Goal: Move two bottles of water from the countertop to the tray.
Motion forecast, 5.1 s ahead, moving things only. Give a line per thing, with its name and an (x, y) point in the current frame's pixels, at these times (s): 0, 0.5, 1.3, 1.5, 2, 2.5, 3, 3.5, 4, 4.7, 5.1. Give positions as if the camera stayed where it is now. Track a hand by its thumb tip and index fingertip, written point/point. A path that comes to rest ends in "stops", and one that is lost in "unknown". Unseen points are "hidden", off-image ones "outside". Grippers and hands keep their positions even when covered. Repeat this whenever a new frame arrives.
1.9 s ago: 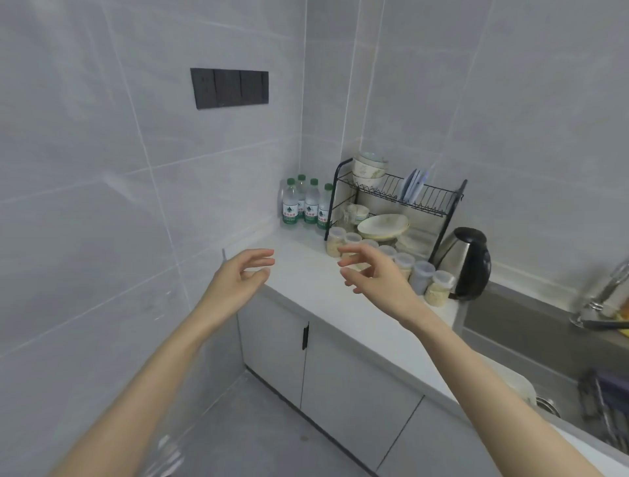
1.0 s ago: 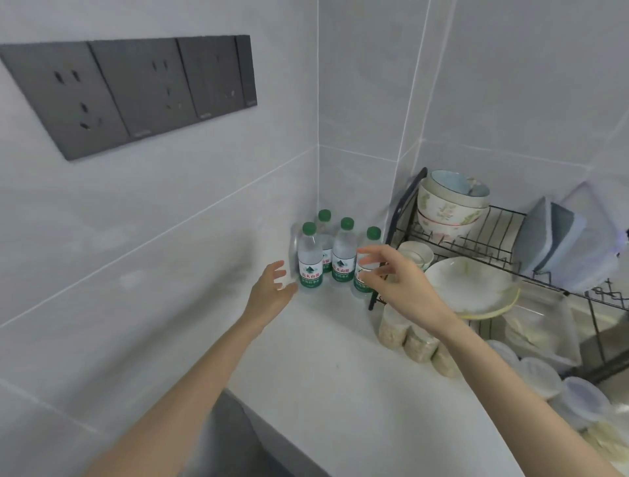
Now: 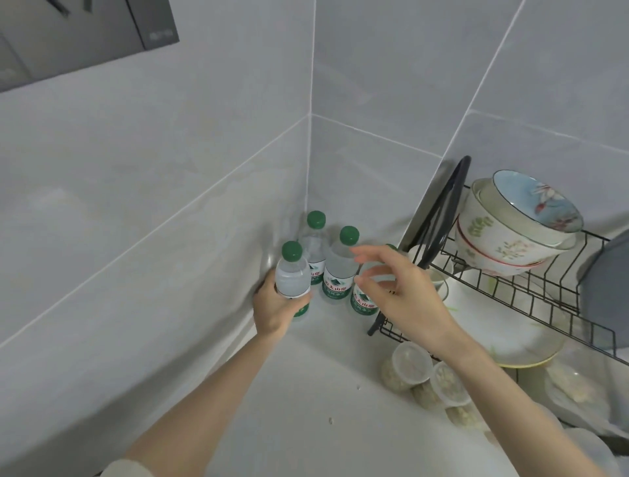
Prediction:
green-capped water bottle: (293, 280) (255, 325) (219, 380) (212, 391) (201, 399) (189, 410) outside hidden hidden hidden hidden
green-capped water bottle: (314, 249) (314, 249) (284, 335) (282, 343) (286, 329) (287, 328) (387, 427) hidden hidden hidden hidden
left hand: (314, 296)/(296, 276) (275, 348)/(255, 327) (249, 409)/(220, 373) (241, 423)/(212, 384) (233, 427)/(198, 404) (230, 446)/(191, 413) outside unknown
right hand: (358, 276)/(349, 251) (323, 232)/(318, 207) (280, 320)/(280, 295) (277, 334)/(270, 303) (265, 371)/(289, 322) (263, 388)/(289, 327) outside/(409, 457) unknown

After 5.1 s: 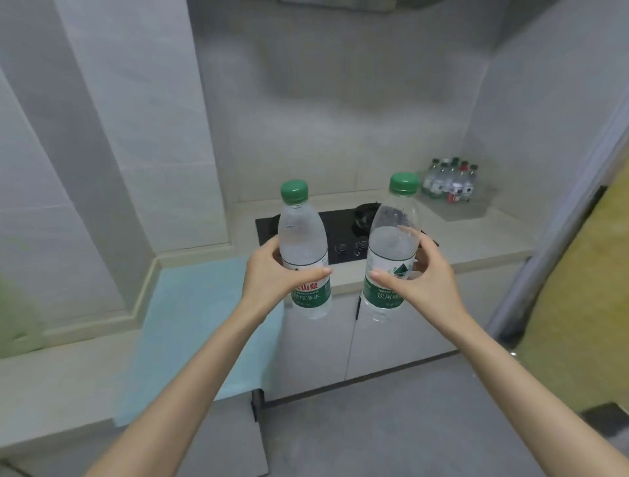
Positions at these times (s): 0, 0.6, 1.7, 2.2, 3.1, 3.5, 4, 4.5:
green-capped water bottle: (304, 251) (422, 191) (470, 151) (458, 165) (445, 187) (447, 183) stops
green-capped water bottle: (391, 248) (483, 195) (506, 151) (492, 159) (472, 192) stops
left hand: (329, 273)/(308, 246) (440, 203)/(426, 189) (481, 157)/(472, 148) (470, 167)/(456, 162) (457, 190)/(441, 184) (456, 186)/(453, 188) (457, 182)/(453, 187) (455, 185)/(447, 179)
right hand: (371, 276)/(395, 230) (468, 208)/(489, 182) (498, 159)/(510, 145) (486, 164)/(496, 152) (473, 194)/(474, 185) (472, 190)/(475, 182) stops

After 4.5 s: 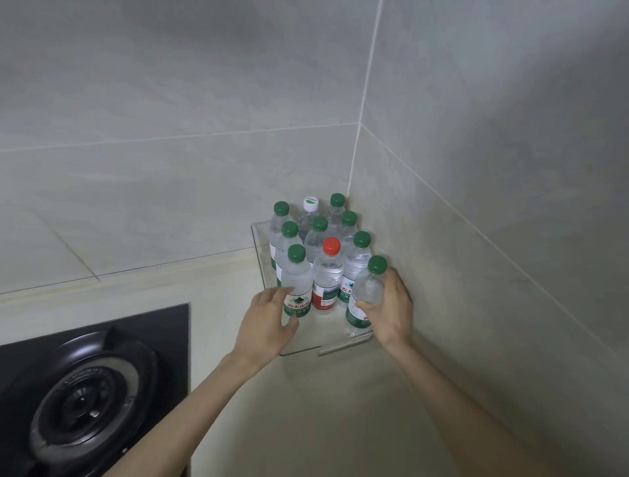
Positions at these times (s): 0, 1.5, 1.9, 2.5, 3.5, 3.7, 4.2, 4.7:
green-capped water bottle: (367, 294) (363, 314) (363, 314) hidden hidden hidden hidden hidden
left hand: (295, 312)/(286, 280) outside unknown
right hand: (354, 305)/(377, 274) outside unknown

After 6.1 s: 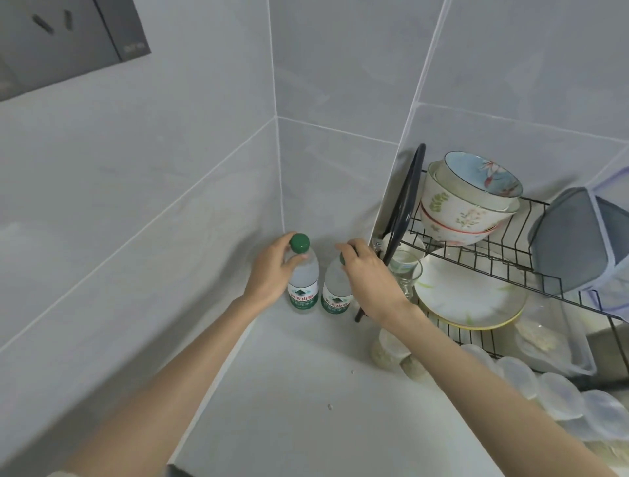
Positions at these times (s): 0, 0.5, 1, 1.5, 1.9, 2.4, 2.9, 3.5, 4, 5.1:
green-capped water bottle: (303, 274) (263, 355) (264, 348) (265, 343) (266, 343) (310, 411) outside hidden hidden hidden
green-capped water bottle: (338, 284) (317, 348) (318, 343) (320, 335) (323, 338) (392, 417) outside hidden hidden hidden
left hand: (307, 257)/(303, 244) (269, 341)/(265, 320) (280, 378)/(246, 317) (285, 368)/(264, 337) (287, 375)/(256, 325) outside/(297, 397) outside unknown
right hand: (361, 279)/(340, 245) (326, 326)/(301, 304) (314, 367)/(324, 302) (306, 364)/(326, 317) (306, 369)/(332, 315) outside/(412, 408) outside unknown

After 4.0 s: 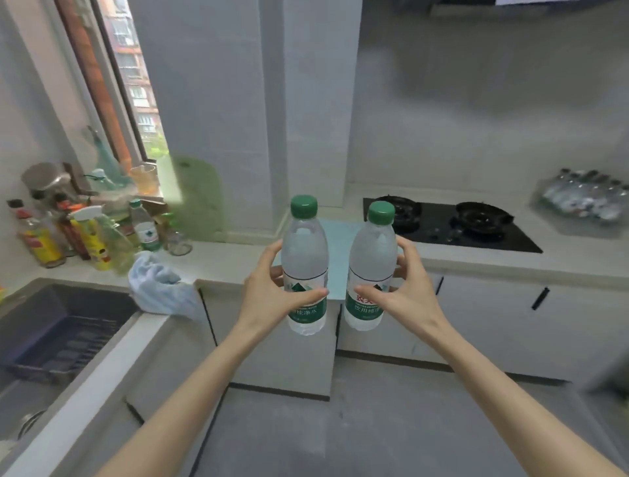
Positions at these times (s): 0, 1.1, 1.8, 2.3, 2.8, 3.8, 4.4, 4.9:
green-capped water bottle: (305, 267) (501, 173) (591, 158) (609, 153) (604, 163) (586, 200) (593, 196) (591, 197)
green-capped water bottle: (371, 267) (562, 180) outside outside outside (608, 198) (614, 199) (614, 199)
left hand: (328, 296)/(294, 243) (509, 188)/(500, 165) (605, 167)/(583, 151) (622, 161)/(603, 147) (618, 169)/(599, 156) (594, 205)/(582, 195) (597, 193)/(591, 182) (596, 190)/(591, 187)
right hand: (355, 290)/(383, 237) (543, 187)/(585, 166) outside outside outside (603, 204)/(608, 192) (611, 193)/(610, 187) (618, 191)/(615, 188)

